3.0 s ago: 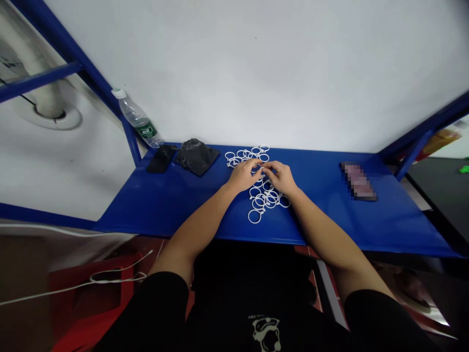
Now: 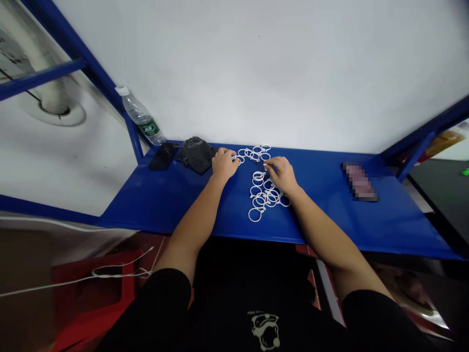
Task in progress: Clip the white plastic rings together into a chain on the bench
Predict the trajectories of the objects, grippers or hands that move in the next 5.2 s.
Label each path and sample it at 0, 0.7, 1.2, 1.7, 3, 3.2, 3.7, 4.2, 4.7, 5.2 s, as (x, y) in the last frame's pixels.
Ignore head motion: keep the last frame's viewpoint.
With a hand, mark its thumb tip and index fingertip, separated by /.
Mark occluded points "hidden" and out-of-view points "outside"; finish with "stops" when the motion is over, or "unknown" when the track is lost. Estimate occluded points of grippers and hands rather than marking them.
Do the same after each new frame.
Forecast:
white plastic ring: (240, 159) (243, 161) (260, 164) (260, 169) (262, 169) (260, 169) (260, 171) (257, 178) hidden hidden
white plastic ring: (231, 154) (231, 154) (231, 154) (231, 154) (231, 154) (231, 154) (231, 154) (233, 155) (236, 156) (259, 168)
left hand: (237, 160)/(236, 157) (241, 163)/(244, 162) (254, 162)/(260, 154) (261, 165)/(263, 164) (256, 165)/(262, 162) (260, 165)/(263, 163) (259, 164)/(260, 166) (242, 159)/(241, 156) (237, 156)/(240, 154) (260, 165)/(260, 165)
right hand: (265, 166)/(261, 165) (255, 177)/(253, 177) (265, 166)/(261, 161) (265, 166)/(261, 163) (264, 168)/(260, 160) (263, 169)/(258, 162) stops

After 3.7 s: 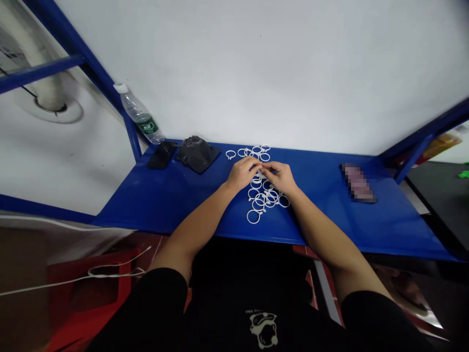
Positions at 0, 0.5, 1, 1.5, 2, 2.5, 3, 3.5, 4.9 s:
white plastic ring: (231, 154) (233, 154) (236, 155) (259, 168) (259, 169) (264, 175) hidden hidden hidden
white plastic ring: (265, 157) (265, 157) (265, 157) (265, 157) (265, 157) (265, 157) (273, 165) (266, 172) (264, 171)
left hand: (259, 164)/(260, 166) (242, 159)/(240, 155) (236, 156)/(240, 153) (260, 164)/(260, 165) (259, 163)/(260, 165) (260, 171)/(265, 172) (265, 174)/(266, 175) (267, 176)/(266, 168) (263, 168)/(262, 170)
right hand: (261, 169)/(257, 166) (264, 170)/(258, 166) (263, 169)/(258, 164) (263, 167)/(258, 164) (261, 167)/(259, 167) (268, 165)/(264, 155) (270, 165)/(271, 158) (270, 163)/(268, 166) (265, 167)/(261, 168)

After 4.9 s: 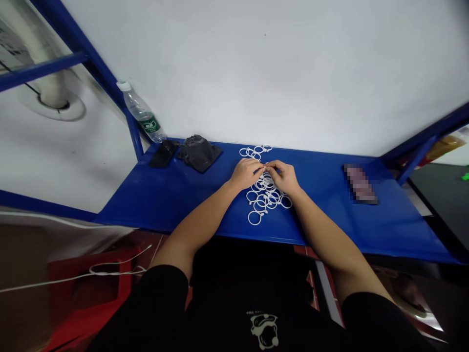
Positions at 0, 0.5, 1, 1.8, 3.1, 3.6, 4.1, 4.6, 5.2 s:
white plastic ring: (256, 155) (257, 157) (254, 162) (261, 160) (262, 169) (264, 176) hidden hidden hidden
white plastic ring: (250, 153) (250, 153) (250, 153) (250, 153) (250, 153) (250, 158) (250, 162) (252, 162) (261, 159)
left hand: (265, 168)/(263, 170) (258, 163)/(260, 155) (252, 166)/(254, 167) (263, 164)/(262, 166) (262, 165)/(263, 167) (260, 162)/(260, 156) (255, 164)/(254, 160) (250, 167)/(253, 164) (258, 164)/(262, 159)

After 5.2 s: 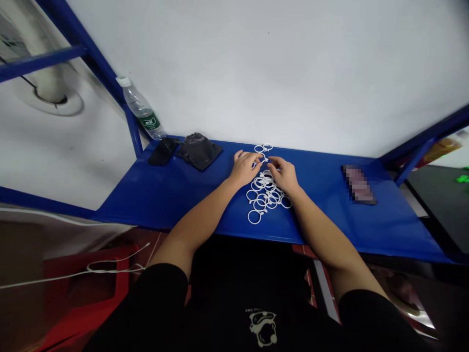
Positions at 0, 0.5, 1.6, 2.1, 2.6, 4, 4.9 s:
white plastic ring: (261, 157) (265, 165) (267, 161) (266, 173) hidden hidden hidden
white plastic ring: hidden hidden (250, 163) (259, 157) (264, 166) hidden hidden
white plastic ring: (259, 149) (259, 149) (259, 149) (259, 149) (259, 149) (273, 151) (282, 163)
left hand: (258, 163)/(262, 157) (264, 163)/(266, 163) (253, 165)/(254, 158) (257, 161)/(262, 158) (263, 165)/(265, 165) (268, 170)/(266, 172) (268, 172)/(268, 170)
right hand: (268, 164)/(266, 160) (265, 165)/(263, 165) (271, 162)/(267, 163) (268, 163)/(266, 160) (267, 165)/(264, 166) (275, 156)/(272, 156) (286, 165)/(282, 165)

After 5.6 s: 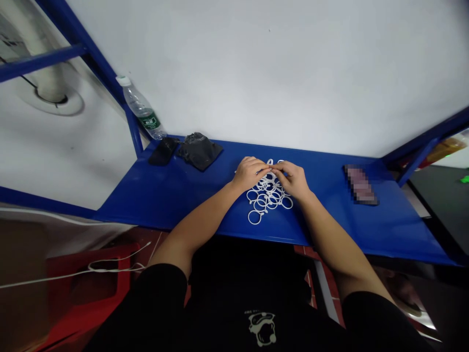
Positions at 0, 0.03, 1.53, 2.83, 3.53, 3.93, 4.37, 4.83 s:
white plastic ring: (281, 163) (281, 163) (279, 170) (268, 171) (272, 171) hidden hidden hidden
left hand: (271, 168)/(268, 170) (271, 168)/(268, 170) (266, 173)/(268, 171) (268, 172)/(265, 176) (265, 173)/(265, 167) (261, 169)/(261, 164) (264, 171)/(263, 166) (258, 154)/(267, 160)
right hand: (272, 169)/(267, 169) (272, 169)/(267, 170) (281, 170)/(274, 166) (270, 171)/(267, 174) (281, 169)/(278, 170) (280, 168)/(277, 169) (281, 165)/(279, 166) (278, 167)/(275, 167)

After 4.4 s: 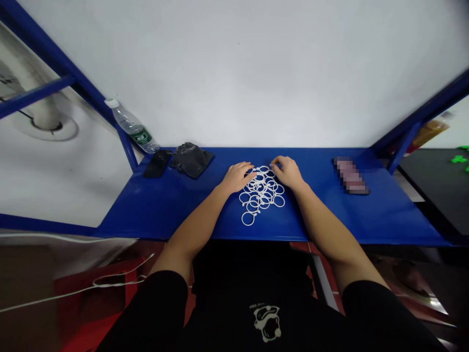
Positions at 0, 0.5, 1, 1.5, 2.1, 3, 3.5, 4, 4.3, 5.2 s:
white plastic ring: hidden (262, 168) (261, 171) (260, 170) (258, 175) (257, 173) (256, 174) (269, 155) (273, 157) (272, 158)
left hand: (256, 172)/(255, 167) (247, 156)/(258, 160) (260, 174)/(260, 172) (256, 172)/(257, 166) (253, 171)/(256, 168) (254, 173)/(257, 171) (250, 173)/(253, 173) (251, 168)/(254, 158) (253, 171)/(255, 167) (258, 173)/(261, 166)
right hand: (272, 164)/(270, 165) (269, 167)/(267, 166) (264, 173)/(262, 174) (261, 174)/(261, 175) (262, 173)/(263, 174) (259, 172)/(252, 171) (258, 173)/(252, 172) (269, 162)/(268, 162) (272, 166)/(269, 161) (266, 167)/(266, 168)

